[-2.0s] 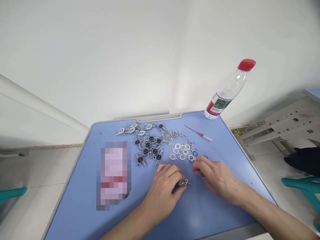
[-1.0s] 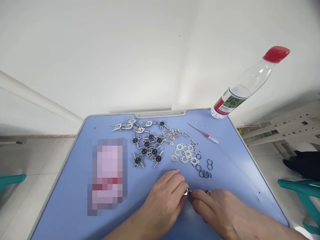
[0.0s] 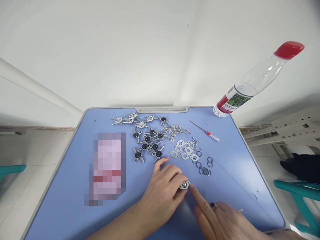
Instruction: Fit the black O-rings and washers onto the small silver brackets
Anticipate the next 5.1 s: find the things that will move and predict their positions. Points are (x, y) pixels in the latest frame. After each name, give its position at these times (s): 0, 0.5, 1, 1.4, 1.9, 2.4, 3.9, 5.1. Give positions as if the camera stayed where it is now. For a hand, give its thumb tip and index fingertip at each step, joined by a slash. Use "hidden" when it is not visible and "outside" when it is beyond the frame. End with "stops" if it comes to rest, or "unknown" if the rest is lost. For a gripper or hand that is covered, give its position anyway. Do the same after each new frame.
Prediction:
small thin screwdriver: (215, 198) (216, 199) (216, 200) (215, 199) (201, 185) (197, 186) hidden (210, 187)
left hand: (183, 182)/(188, 184) (185, 183)/(186, 185) (182, 182)/(187, 187) (182, 183)/(187, 188) (184, 185)/(184, 189) (185, 186)/(183, 189) (184, 184)/(185, 189) (185, 185)/(185, 187)
right hand: (208, 213)/(203, 212) (206, 210)/(200, 210) (206, 213)/(201, 213) (208, 219)/(201, 214) (206, 182)/(195, 186) (202, 180)/(193, 186) (206, 193)/(189, 187) (218, 190)/(208, 192)

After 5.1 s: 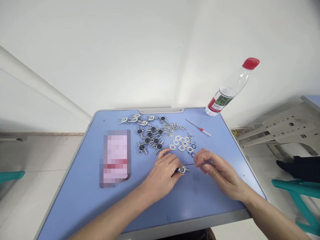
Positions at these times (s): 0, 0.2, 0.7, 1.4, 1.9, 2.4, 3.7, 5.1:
small thin screwdriver: (199, 163) (199, 165) (198, 166) (193, 162) (193, 163) (193, 164) (197, 166) (196, 163)
left hand: (182, 170)/(181, 171) (182, 170)/(182, 171) (182, 170)/(181, 171) (182, 171)/(182, 171) (183, 171)/(182, 171) (182, 171)/(183, 170) (184, 170)/(188, 169) (184, 169)/(187, 167)
right hand: (204, 164)/(198, 167) (203, 166)/(198, 170) (199, 168)/(194, 171) (195, 162)/(186, 154) (197, 165)/(186, 157) (198, 165)/(188, 161) (195, 165)/(192, 163) (195, 158)/(191, 155)

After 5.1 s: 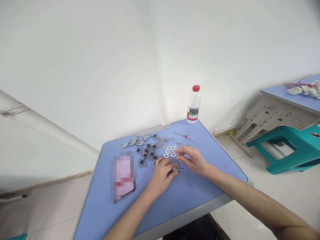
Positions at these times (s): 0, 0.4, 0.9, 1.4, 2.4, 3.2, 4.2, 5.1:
right hand: (178, 157)/(176, 156) (181, 149)/(175, 147) (180, 156)/(174, 153) (179, 158)/(175, 157) (180, 159)/(176, 160) (180, 161)/(179, 162) (181, 163)/(180, 164) (179, 172)/(169, 167)

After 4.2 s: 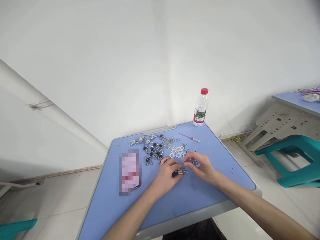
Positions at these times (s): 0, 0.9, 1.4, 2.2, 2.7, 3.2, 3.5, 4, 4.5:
right hand: (186, 162)/(186, 163) (184, 171)/(175, 165) (182, 167)/(177, 167) (189, 162)/(186, 162) (186, 166)/(184, 167) (186, 162)/(185, 164) (186, 163)/(185, 165) (189, 166)/(184, 163) (185, 170)/(180, 168)

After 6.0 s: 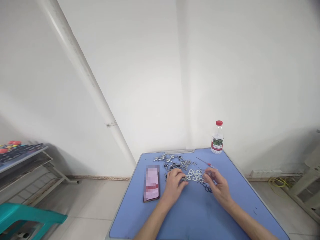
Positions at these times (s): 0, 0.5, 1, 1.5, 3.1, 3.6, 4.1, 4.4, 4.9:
silver bracket with fitted washer: (183, 179) (173, 171) (166, 165) (166, 163) stops
silver bracket with black center: (168, 178) (168, 178) (168, 178) (168, 178) (184, 194) (184, 188) (184, 188) (182, 190) (194, 191)
left hand: (186, 181)/(187, 179) (175, 173)/(176, 172) (170, 167)/(171, 165) (166, 166)/(169, 165) (184, 199)/(191, 190) outside (184, 236)/(191, 223) (180, 195)/(186, 189) (192, 195)/(197, 188)

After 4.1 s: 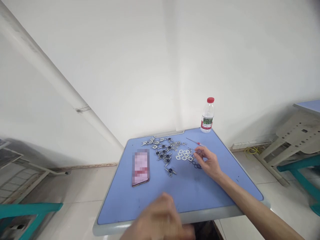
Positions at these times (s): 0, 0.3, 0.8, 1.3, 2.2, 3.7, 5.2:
silver bracket with black center: (170, 171) (170, 172) (182, 170) stops
left hand: (171, 221)/(178, 206) (169, 176)/(175, 170) (181, 174)/(186, 167) (174, 172)/(185, 169) (173, 165)/(180, 164) (170, 162)/(177, 161) (184, 173)/(185, 171)
right hand: (196, 154)/(195, 152) (197, 152)/(196, 151) (196, 152)/(196, 150) (198, 149)/(197, 147) (198, 158)/(196, 158) (199, 154)/(196, 155) (190, 172)/(189, 174)

